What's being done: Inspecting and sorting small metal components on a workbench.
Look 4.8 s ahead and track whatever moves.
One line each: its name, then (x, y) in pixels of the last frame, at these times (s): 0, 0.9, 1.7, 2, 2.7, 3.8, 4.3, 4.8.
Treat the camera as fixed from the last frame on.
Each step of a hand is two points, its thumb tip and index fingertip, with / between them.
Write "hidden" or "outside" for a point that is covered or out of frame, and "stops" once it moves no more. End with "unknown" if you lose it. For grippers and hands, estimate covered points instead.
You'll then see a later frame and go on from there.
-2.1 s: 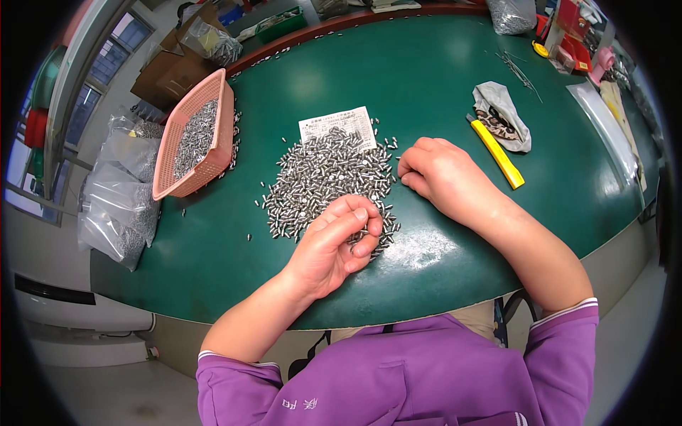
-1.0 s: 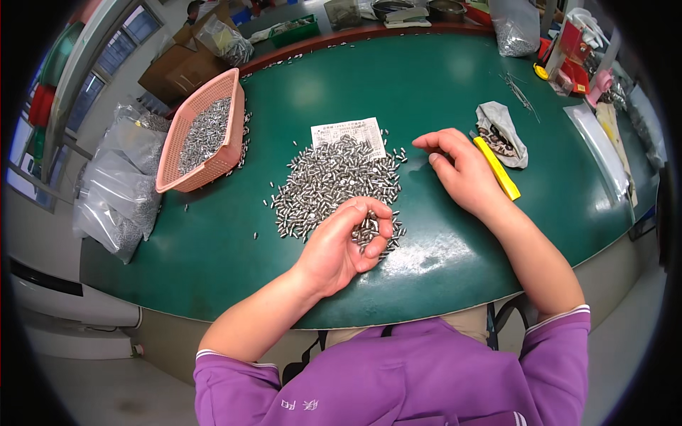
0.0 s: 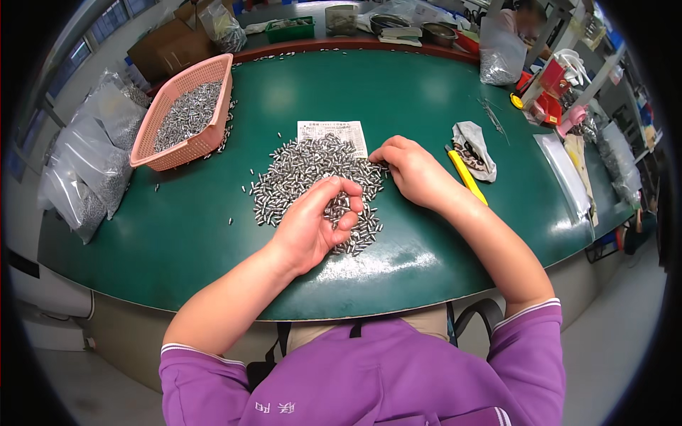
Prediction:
small metal pin: hidden hidden (371, 165) (372, 162) (349, 188) hidden hidden hidden
small metal pin: hidden hidden hidden hidden (377, 157) (380, 156) (362, 166) (356, 192)
left hand: (336, 180)/(355, 189) (334, 180)/(353, 187) (334, 183)/(351, 190) (341, 188)/(351, 189) (344, 187)/(351, 189) (337, 185)/(346, 190) (341, 187)/(350, 190) (347, 191)/(354, 189)
right hand: (394, 166)/(376, 158) (385, 158)/(372, 146) (378, 164)/(377, 158) (378, 162)/(377, 157) (410, 152)/(398, 134) (388, 159)/(389, 153) (369, 167)/(364, 159) (361, 191)/(354, 183)

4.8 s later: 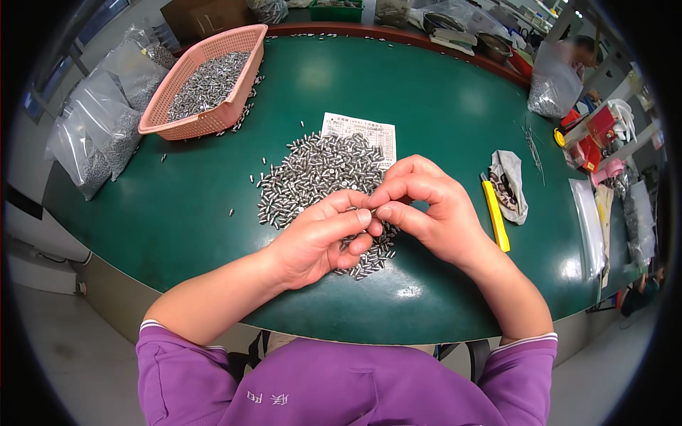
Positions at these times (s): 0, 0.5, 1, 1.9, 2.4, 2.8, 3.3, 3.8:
handful of small metal parts: (351, 239) (351, 235) (350, 237) (350, 232) (350, 241) (353, 224) (354, 238) (352, 219)
small metal pin: hidden (408, 225) (396, 223) (368, 214) hidden hidden hidden hidden
small metal pin: hidden hidden hidden (410, 213) (409, 212) (382, 227) hidden hidden
small metal pin: hidden hidden hidden hidden hidden hidden (410, 199) (377, 221)
left hand: (365, 208)/(373, 205) (363, 208)/(376, 213) (364, 207)/(377, 208) (362, 207)/(375, 219) (367, 215)/(376, 219) (377, 229)/(381, 226) (366, 214)/(381, 223) (374, 220)/(379, 215)
right hand: (380, 212)/(374, 201) (421, 227)/(422, 215) (410, 230)/(413, 222) (424, 217)/(422, 204) (420, 214)/(421, 206) (399, 223)/(396, 213) (420, 202)/(419, 192) (385, 220)/(383, 214)

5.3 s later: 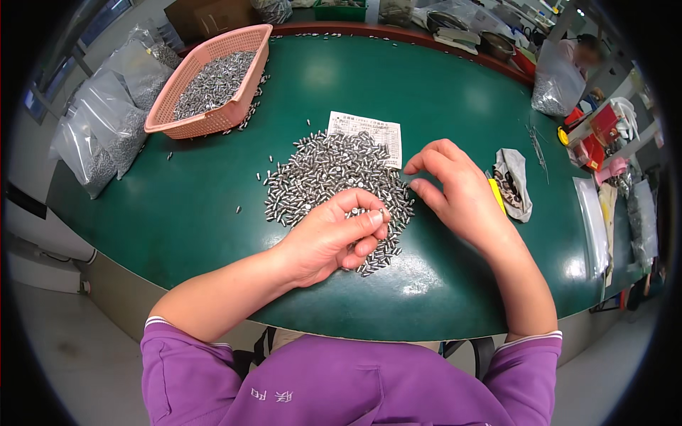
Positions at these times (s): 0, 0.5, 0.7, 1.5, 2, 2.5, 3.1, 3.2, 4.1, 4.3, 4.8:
handful of small metal parts: (357, 214) (360, 237) (359, 218) (360, 234) (359, 217) (356, 215) (358, 239) (358, 240) (358, 236) (360, 232) (359, 228)
small metal pin: hidden (408, 188) (387, 219) hidden hidden hidden hidden hidden hidden hidden hidden
small metal pin: hidden hidden hidden (413, 200) (388, 213) (383, 216) (380, 219) hidden hidden hidden hidden
left hand: (379, 213)/(384, 213) (377, 208)/(388, 214) (380, 215)/(385, 217) (371, 205)/(385, 214) (382, 217)/(384, 211) (380, 213)/(380, 213) (374, 217)/(381, 216) (374, 222)/(381, 215) (376, 210)/(381, 208) (371, 205)/(379, 210) (364, 198)/(383, 212)
right hand: (420, 185)/(417, 171) (419, 190)/(421, 180) (402, 217)/(402, 205) (426, 204)/(424, 196) (396, 216)/(397, 204) (392, 220)/(392, 210) (427, 177)/(421, 166) (423, 182)/(416, 172) (398, 200)/(388, 191) (425, 173)/(413, 160) (425, 171)/(410, 151)

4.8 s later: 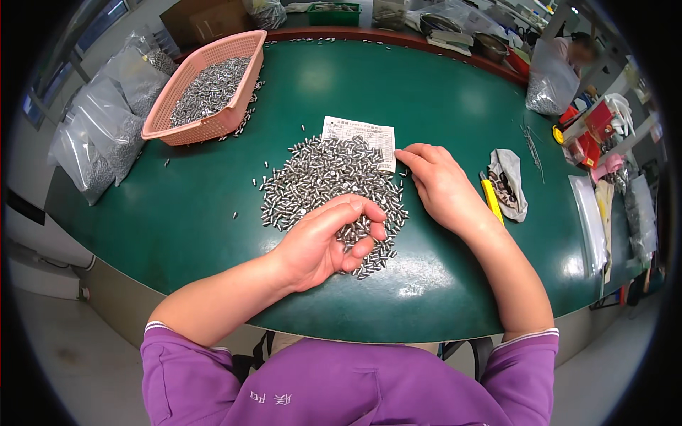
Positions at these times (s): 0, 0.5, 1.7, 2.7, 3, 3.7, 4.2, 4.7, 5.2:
handful of small metal parts: (354, 231) (353, 231) (354, 233) (350, 218) (352, 234) (350, 234) (347, 237) (349, 229) (195, 78)
small metal pin: hidden (399, 180) (378, 198) (373, 217) (371, 209) hidden hidden hidden hidden
left hand: (359, 202)/(378, 215) (359, 204)/(375, 215) (359, 204)/(377, 216) (370, 215)/(373, 211) (365, 207)/(374, 210) (364, 204)/(373, 207) (364, 207)/(372, 200) (365, 198)/(375, 200) (201, 51)/(204, 48)
right hand: (419, 174)/(403, 154) (410, 185)/(404, 172) (393, 203)/(387, 191) (381, 209)/(373, 179) (396, 195)/(384, 184) (399, 198)/(387, 190) (392, 210)/(377, 199) (408, 197)/(394, 188) outside

